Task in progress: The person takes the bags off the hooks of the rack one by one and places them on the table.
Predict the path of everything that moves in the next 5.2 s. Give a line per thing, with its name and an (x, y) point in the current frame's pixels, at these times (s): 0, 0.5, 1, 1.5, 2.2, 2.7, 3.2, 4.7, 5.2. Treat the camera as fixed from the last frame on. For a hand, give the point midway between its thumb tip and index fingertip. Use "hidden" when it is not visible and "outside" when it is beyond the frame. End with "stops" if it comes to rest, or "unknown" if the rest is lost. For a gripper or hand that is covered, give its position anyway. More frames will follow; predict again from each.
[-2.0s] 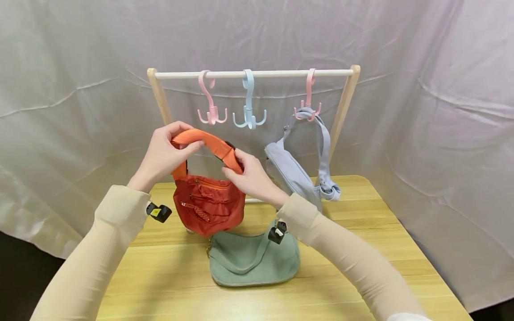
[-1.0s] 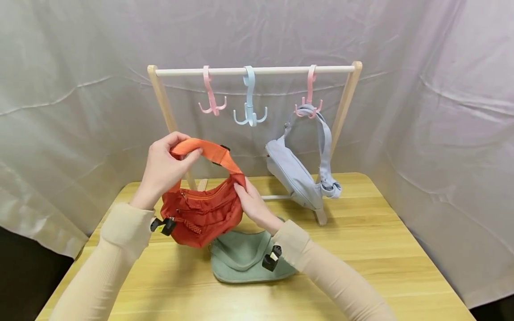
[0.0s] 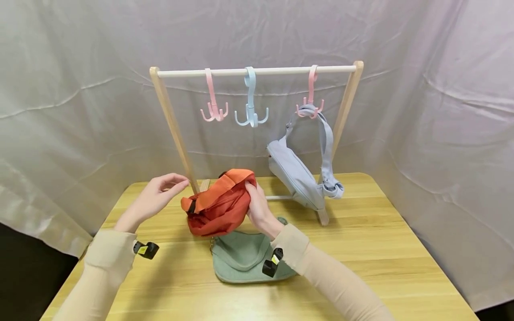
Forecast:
red-orange waist bag: (219, 208) (214, 209) (214, 209) (213, 211) (202, 218) (190, 230) (175, 237) (166, 255) (165, 254)
left hand: (189, 183) (168, 188) (178, 195) (178, 199) (168, 204) (156, 211) (147, 217) (152, 227) (190, 235)
right hand: (241, 177) (242, 178) (245, 178) (249, 181) (238, 184) (225, 197) (210, 211) (201, 231) (214, 233)

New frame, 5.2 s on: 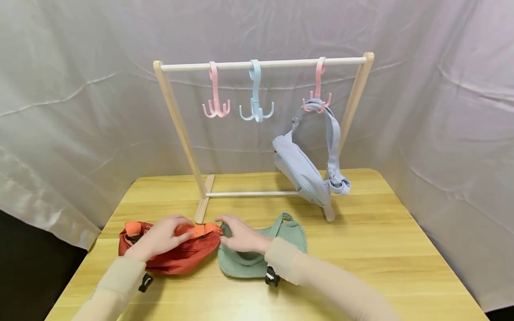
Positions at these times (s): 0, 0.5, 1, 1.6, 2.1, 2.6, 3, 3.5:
red-orange waist bag: (170, 250) (170, 250) (167, 250) (159, 250) stops
left hand: (195, 230) (198, 238) (196, 242) (188, 241) (187, 241) (192, 225) (209, 211) (234, 194)
right hand: (219, 229) (242, 240) (249, 248) (246, 249) (242, 248) (247, 237) (262, 220) (285, 199)

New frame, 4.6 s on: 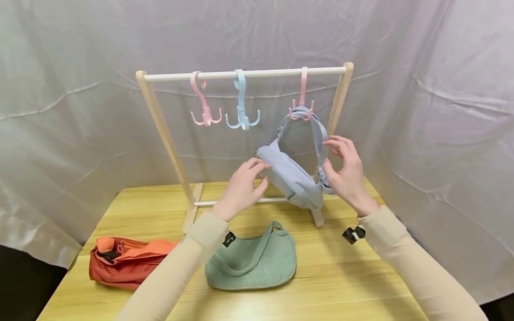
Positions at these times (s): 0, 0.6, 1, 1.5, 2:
left hand: (270, 172) (291, 166) (299, 165) (301, 173) (305, 176)
right hand: (328, 152) (322, 139) (314, 140) (310, 129) (301, 111)

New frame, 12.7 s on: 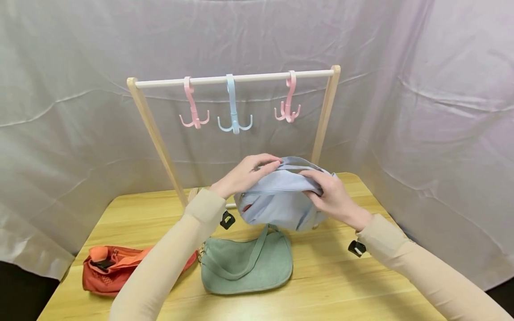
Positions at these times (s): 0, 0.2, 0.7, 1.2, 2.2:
left hand: (282, 164) (279, 178) (270, 181) (266, 178) (257, 185)
right hand: (303, 182) (307, 178) (311, 174) (317, 173) (331, 171)

